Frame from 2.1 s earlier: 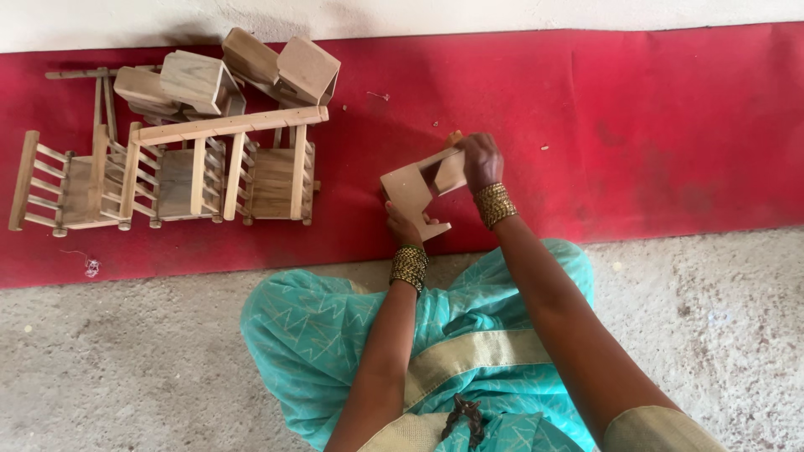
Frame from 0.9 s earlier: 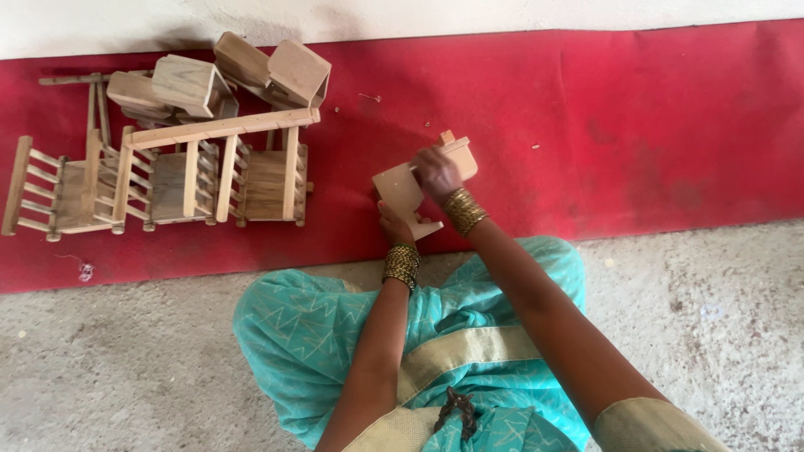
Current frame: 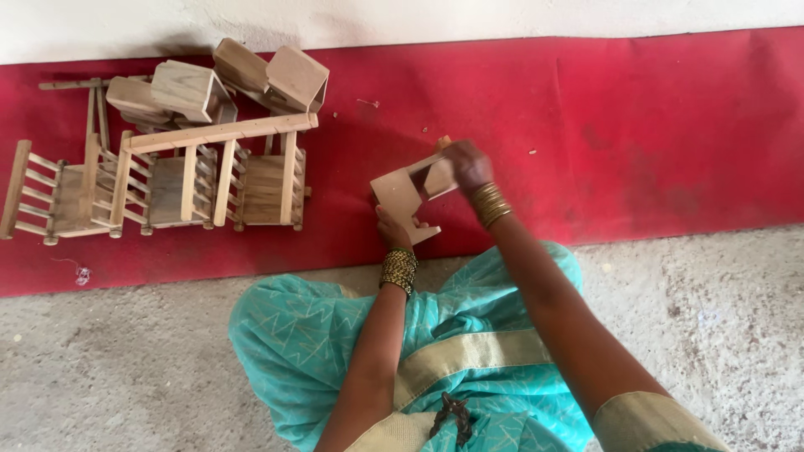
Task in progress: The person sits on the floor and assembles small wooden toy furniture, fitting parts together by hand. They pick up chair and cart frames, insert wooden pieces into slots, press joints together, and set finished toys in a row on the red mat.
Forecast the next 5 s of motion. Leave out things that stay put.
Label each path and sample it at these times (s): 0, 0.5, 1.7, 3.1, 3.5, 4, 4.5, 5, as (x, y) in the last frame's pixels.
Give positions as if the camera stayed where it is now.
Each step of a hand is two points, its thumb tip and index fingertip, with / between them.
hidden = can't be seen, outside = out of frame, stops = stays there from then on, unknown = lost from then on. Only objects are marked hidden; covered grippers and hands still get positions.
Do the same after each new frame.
wooden toy train engine: (416, 191) (414, 191) (412, 188) (406, 152) (405, 154) (401, 153) (401, 153) (400, 146)
small brown sandpaper piece: (443, 152) (435, 157) (464, 141) (459, 176) (455, 152) (427, 159) (432, 155) (438, 153)
left hand: (375, 199)/(410, 206) (372, 197)/(410, 201) (389, 191)/(401, 206) (413, 173)/(410, 166) (406, 158)/(398, 151) (373, 174)/(367, 166) (400, 225)/(388, 220) (417, 139)/(405, 134)
right hand: (448, 141)/(434, 144) (430, 142)/(420, 147) (462, 129)/(459, 125) (456, 167)/(454, 165) (463, 141)/(453, 143) (426, 163)/(423, 157) (485, 160)/(478, 132) (409, 212)/(411, 165)

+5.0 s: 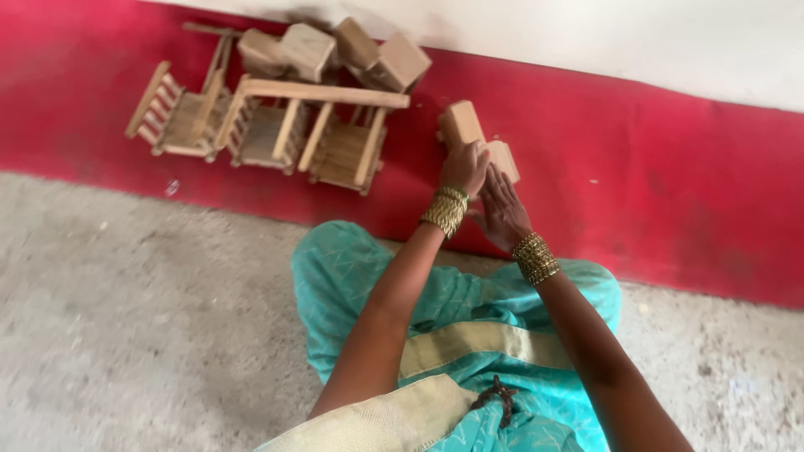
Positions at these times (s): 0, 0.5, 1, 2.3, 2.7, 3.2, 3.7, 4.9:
wooden toy train engine: (476, 144) (474, 152) (494, 169) (496, 163) (500, 159) (475, 151) (483, 159) (486, 157)
small brown sandpaper piece: (509, 160) (516, 159) (524, 158) (538, 163) (476, 175) (508, 194) (528, 161) (495, 158)
left hand: (493, 142)/(481, 137) (516, 135)/(490, 148) (476, 108)/(465, 146) (469, 97)/(464, 140) (477, 98)/(469, 141) (448, 94)/(448, 129) (459, 96)/(455, 137) (454, 95)/(454, 138)
right hand: (466, 207)/(481, 165) (496, 206)/(486, 178) (534, 158)/(534, 154) (539, 152)/(539, 158) (473, 177)/(477, 173) (510, 191)/(512, 192) (531, 162)/(526, 163) (503, 163)/(495, 170)

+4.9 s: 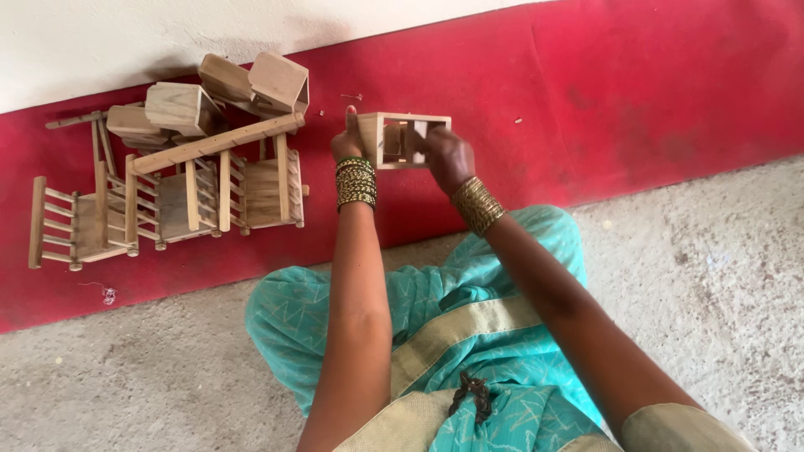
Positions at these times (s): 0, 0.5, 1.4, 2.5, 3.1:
wooden toy train engine: (402, 139) (406, 147) (397, 156) (391, 161) (376, 165)
small brown sandpaper piece: (413, 136) (386, 148) (444, 154) (421, 187) (396, 126)
left hand: (345, 91)/(366, 131) (343, 113)/(370, 143) (347, 130)/(373, 146) (402, 178)/(347, 176) (379, 163)/(397, 106)
right hand: (423, 138)/(419, 147) (391, 157)/(386, 157) (449, 151)/(444, 145) (421, 178)/(417, 177) (379, 130)/(382, 135)

